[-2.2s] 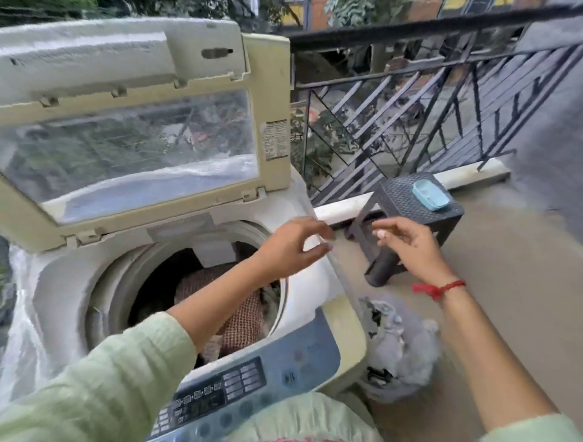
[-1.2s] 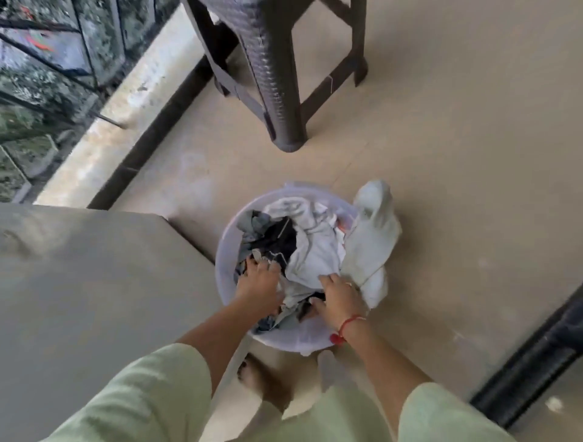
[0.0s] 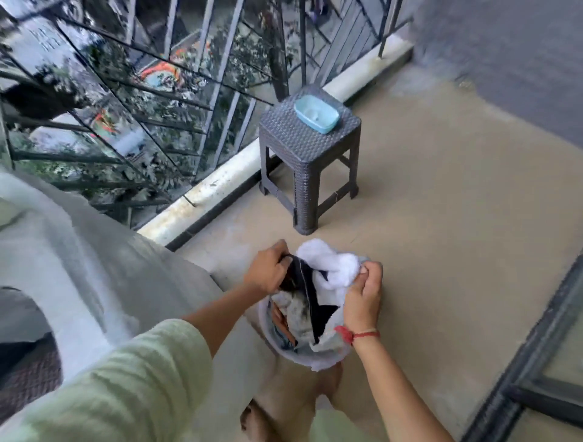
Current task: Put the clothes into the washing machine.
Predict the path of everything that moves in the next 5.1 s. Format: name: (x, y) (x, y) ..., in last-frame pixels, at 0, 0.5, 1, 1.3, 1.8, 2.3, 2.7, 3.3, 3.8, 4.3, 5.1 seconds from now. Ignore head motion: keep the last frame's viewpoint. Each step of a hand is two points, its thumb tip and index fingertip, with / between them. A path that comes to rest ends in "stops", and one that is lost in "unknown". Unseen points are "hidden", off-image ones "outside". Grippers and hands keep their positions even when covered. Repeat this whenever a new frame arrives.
black garment with white piping: (305, 292) hidden hidden hidden hidden outside hidden hidden hidden hidden hidden
white towel: (332, 272) (302, 344) (146, 359) hidden (21, 351) (2, 321) outside outside outside (16, 410) (4, 379)
left hand: (287, 253)/(286, 255) (137, 11)/(145, 27) unknown
right hand: (363, 270)/(356, 268) (248, 267)/(289, 201) (3, 272)/outside unknown

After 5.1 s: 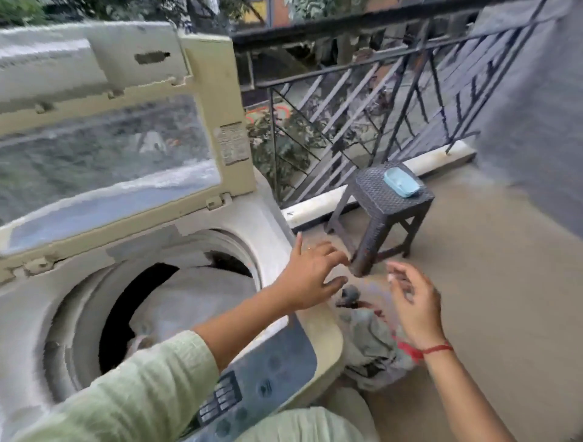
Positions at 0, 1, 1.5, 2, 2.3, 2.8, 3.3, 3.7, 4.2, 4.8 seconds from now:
light grey trousers: (369, 342) (369, 342) (369, 331) (394, 323) (436, 274) (535, 148) (379, 174) (190, 174) (206, 299) (262, 298)
left hand: (344, 277)/(346, 262) (356, 320)/(350, 305) (362, 318)/(364, 315) (401, 286)/(404, 270) (396, 241)/(383, 210) (404, 194)/(363, 189) (287, 103)/(299, 104) (13, 116)/outside (103, 323)/(89, 298) (248, 312)/(248, 245)
right hand: (391, 277)/(385, 265) (384, 342)/(389, 318) (381, 332)/(377, 321) (424, 309)/(417, 286) (474, 244)/(473, 219) outside outside outside (168, 294)/(136, 271) (275, 286)/(279, 236)

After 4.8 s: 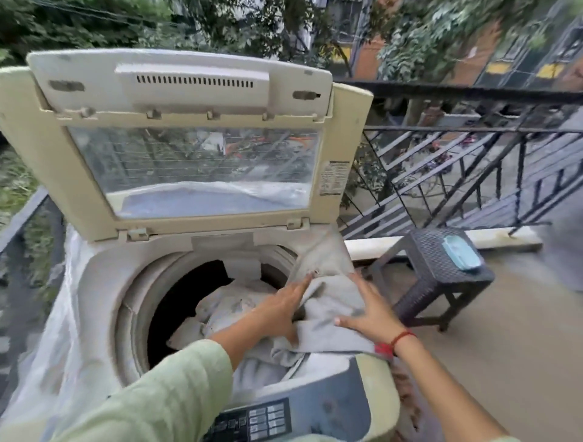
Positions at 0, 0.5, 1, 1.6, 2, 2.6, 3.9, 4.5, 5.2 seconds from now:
light grey trousers: (305, 328) (291, 310) (235, 323) (273, 332) (237, 338) (244, 339) hidden hidden (221, 386)
large salmon-orange cloth: hidden hidden hidden hidden hidden hidden (402, 392) (397, 387) (532, 322)
left hand: (291, 339)/(310, 273) (262, 287)/(280, 266) (163, 333)/(189, 290) (241, 320)/(237, 282) (208, 349)/(190, 289) (219, 394)/(227, 343) (373, 386)/(364, 369) (375, 392)/(373, 390) (494, 253)/(517, 256)
right hand: (331, 323)/(344, 275) (331, 281)/(322, 268) (230, 348)/(229, 331) (349, 278)/(337, 266) (281, 324)/(274, 302) (306, 313)/(298, 291) (409, 427)/(410, 411) (406, 403)/(407, 406) outside

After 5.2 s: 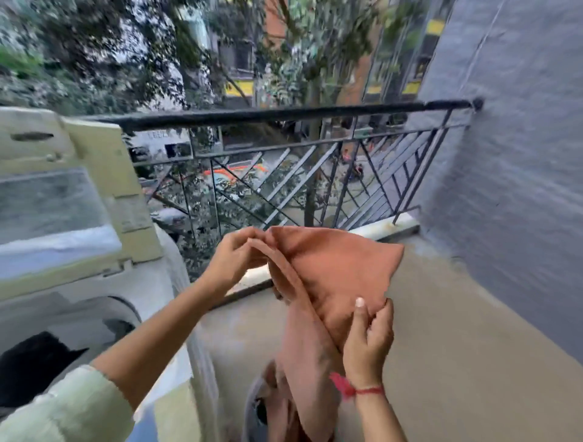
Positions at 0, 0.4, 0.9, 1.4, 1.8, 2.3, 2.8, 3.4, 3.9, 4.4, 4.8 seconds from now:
large salmon-orange cloth: (323, 301) (169, 182) (40, 379) (115, 375) (119, 390) outside (87, 345) (68, 355) outside (60, 390) (66, 397)
left hand: (259, 250)/(272, 248) (7, 97)/(17, 98) outside outside/(7, 349) (58, 409)/(35, 412) outside outside outside outside outside outside
right hand: (360, 300)/(363, 298) (179, 168)/(219, 154) outside (159, 301)/(155, 272) (174, 304)/(181, 307) outside outside (149, 296)/(163, 291) outside outside (125, 379)/(137, 307)

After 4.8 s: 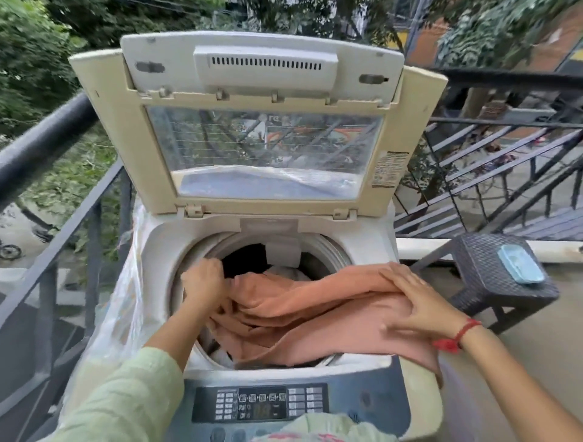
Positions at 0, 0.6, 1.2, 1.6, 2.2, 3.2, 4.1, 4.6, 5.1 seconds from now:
large salmon-orange cloth: (314, 314) (353, 301) (312, 310) (349, 308) (327, 240) (315, 312) (308, 307) (314, 292) (301, 235)
left hand: (231, 274)/(212, 267) (342, 297)/(354, 276) (217, 292)/(232, 273) (338, 335)/(342, 262) (262, 218)/(278, 193) (332, 310)/(356, 286) (291, 311)/(300, 244) (349, 316)/(354, 290) (176, 221)/(182, 193)
right hand: (376, 328)/(379, 265) (408, 319)/(405, 291) (279, 313)/(262, 270) (391, 329)/(398, 283) (367, 228)/(364, 200) (419, 320)/(434, 341) (362, 290)/(378, 247) (417, 303)/(417, 307) (242, 250)/(243, 225)

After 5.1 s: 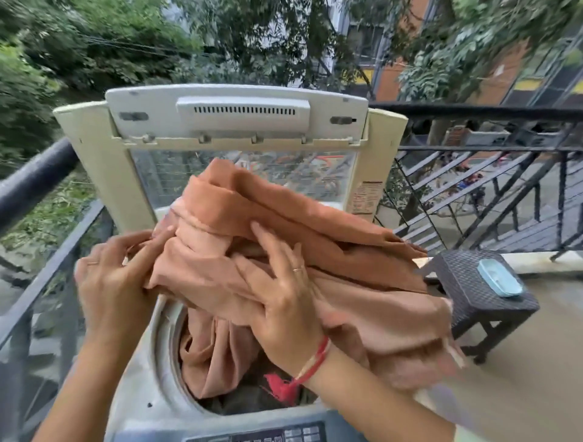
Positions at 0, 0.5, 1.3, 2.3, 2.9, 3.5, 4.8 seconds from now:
large salmon-orange cloth: (282, 269) (304, 322) (298, 263) (270, 348) (274, 345) (290, 339) hidden
left hand: (156, 263)/(162, 235) (278, 332)/(281, 259) (276, 258)/(264, 236) (252, 378)/(253, 313) (259, 359)/(265, 309) (318, 293)/(314, 282) (394, 430)/(399, 411)
right hand: (225, 288)/(225, 262) (354, 320)/(364, 253) (322, 267)/(307, 236) (287, 384)/(268, 327) (291, 365)/(285, 323) (330, 310)/(329, 295) outside

